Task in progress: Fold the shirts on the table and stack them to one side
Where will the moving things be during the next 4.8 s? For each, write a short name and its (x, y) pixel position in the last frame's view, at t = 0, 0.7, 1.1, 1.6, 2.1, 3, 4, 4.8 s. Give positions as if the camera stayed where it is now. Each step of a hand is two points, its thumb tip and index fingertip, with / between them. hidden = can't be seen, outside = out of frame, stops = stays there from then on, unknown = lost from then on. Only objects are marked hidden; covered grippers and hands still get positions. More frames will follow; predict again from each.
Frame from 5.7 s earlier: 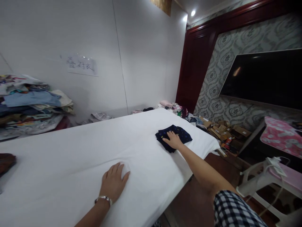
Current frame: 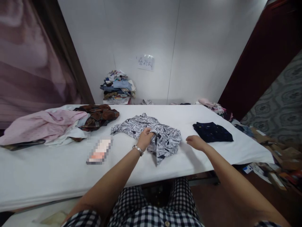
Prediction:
black-and-white newspaper-print shirt: (153, 134) (152, 134) (150, 132) (148, 132) (151, 133) (151, 135) (160, 109) (163, 101)
left hand: (155, 133)/(153, 133) (156, 125)/(155, 124) (160, 127)/(159, 125) (164, 128)/(161, 128) (159, 132)/(159, 133) (147, 151)/(148, 148) (130, 88)/(130, 89) (155, 30)/(152, 39)
right hand: (185, 142)/(184, 141) (172, 136)/(169, 134) (165, 144)/(171, 128) (162, 143)/(169, 125) (178, 140)/(174, 130) (176, 149)/(174, 149) (202, 92)/(199, 95) (210, 59)/(207, 63)

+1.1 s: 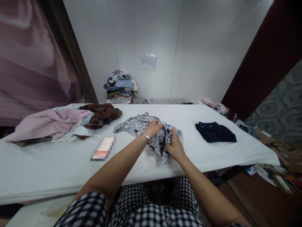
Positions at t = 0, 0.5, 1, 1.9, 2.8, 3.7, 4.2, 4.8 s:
black-and-white newspaper-print shirt: (152, 131) (151, 131) (153, 132) (152, 134) (163, 108) (165, 101) (167, 131) (167, 128)
left hand: (162, 126)/(161, 124) (166, 127)/(163, 127) (161, 131)/(161, 132) (149, 150)/(150, 147) (133, 87)/(133, 88) (158, 29)/(155, 38) (169, 121)/(169, 119) (148, 137)/(148, 140)
right hand: (166, 143)/(173, 127) (164, 142)/(171, 125) (180, 139)/(176, 130) (178, 148)/(175, 148) (205, 91)/(202, 94) (214, 58)/(210, 61) (198, 133)/(199, 132) (185, 145)/(183, 147)

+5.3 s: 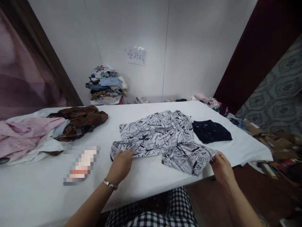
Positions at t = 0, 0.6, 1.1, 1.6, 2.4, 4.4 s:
black-and-white newspaper-print shirt: (160, 136) (161, 139) (152, 141) (151, 137) (158, 137) (149, 142)
left hand: (131, 159)/(137, 157) (129, 149)/(129, 151) (130, 128)/(127, 127) unknown
right hand: (216, 152)/(215, 152) (210, 131)/(209, 130) (172, 155)/(175, 159) (182, 153)/(180, 144) (207, 138)/(209, 134) (161, 138)/(158, 136)

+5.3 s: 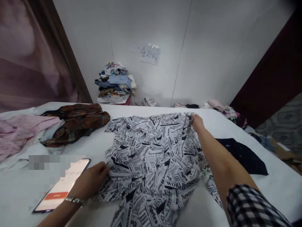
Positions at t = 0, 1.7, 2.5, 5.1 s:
black-and-white newspaper-print shirt: (153, 161) (164, 161) (163, 165) (137, 150)
left hand: (110, 167)/(105, 175) (165, 100)/(164, 94) (138, 143)/(130, 139) (97, 171)/(101, 165)

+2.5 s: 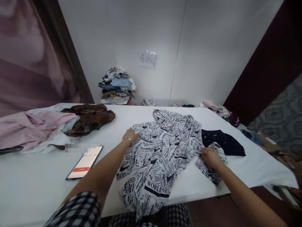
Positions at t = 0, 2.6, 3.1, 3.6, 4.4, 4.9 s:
black-and-white newspaper-print shirt: (161, 151) (140, 138) (142, 136) (149, 143) stops
left hand: (141, 134)/(134, 132) (111, 152)/(112, 150) (116, 162)/(115, 152) (116, 165)/(114, 156) (125, 157)/(125, 155) (119, 146)/(116, 143)
right hand: (203, 153)/(199, 152) (170, 113)/(171, 110) (185, 127)/(186, 131) unknown

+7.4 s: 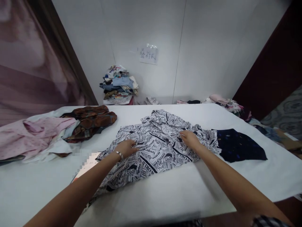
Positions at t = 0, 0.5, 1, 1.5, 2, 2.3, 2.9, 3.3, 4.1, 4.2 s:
left hand: (138, 147)/(135, 148) (134, 140)/(134, 140) (150, 124)/(149, 121) (143, 105)/(144, 105) (143, 95)/(145, 94) (130, 164)/(134, 167) (121, 168)/(126, 166) (121, 172)/(129, 165) (116, 178)/(125, 173) (116, 179)/(125, 174)
right hand: (181, 135)/(179, 135) (176, 128)/(176, 126) (200, 145)/(201, 140) (204, 148)/(205, 142) (189, 144)/(186, 141) (192, 140)/(192, 132) (199, 147)/(195, 143) (210, 153)/(209, 143) (195, 152)/(194, 144) (196, 153)/(195, 145)

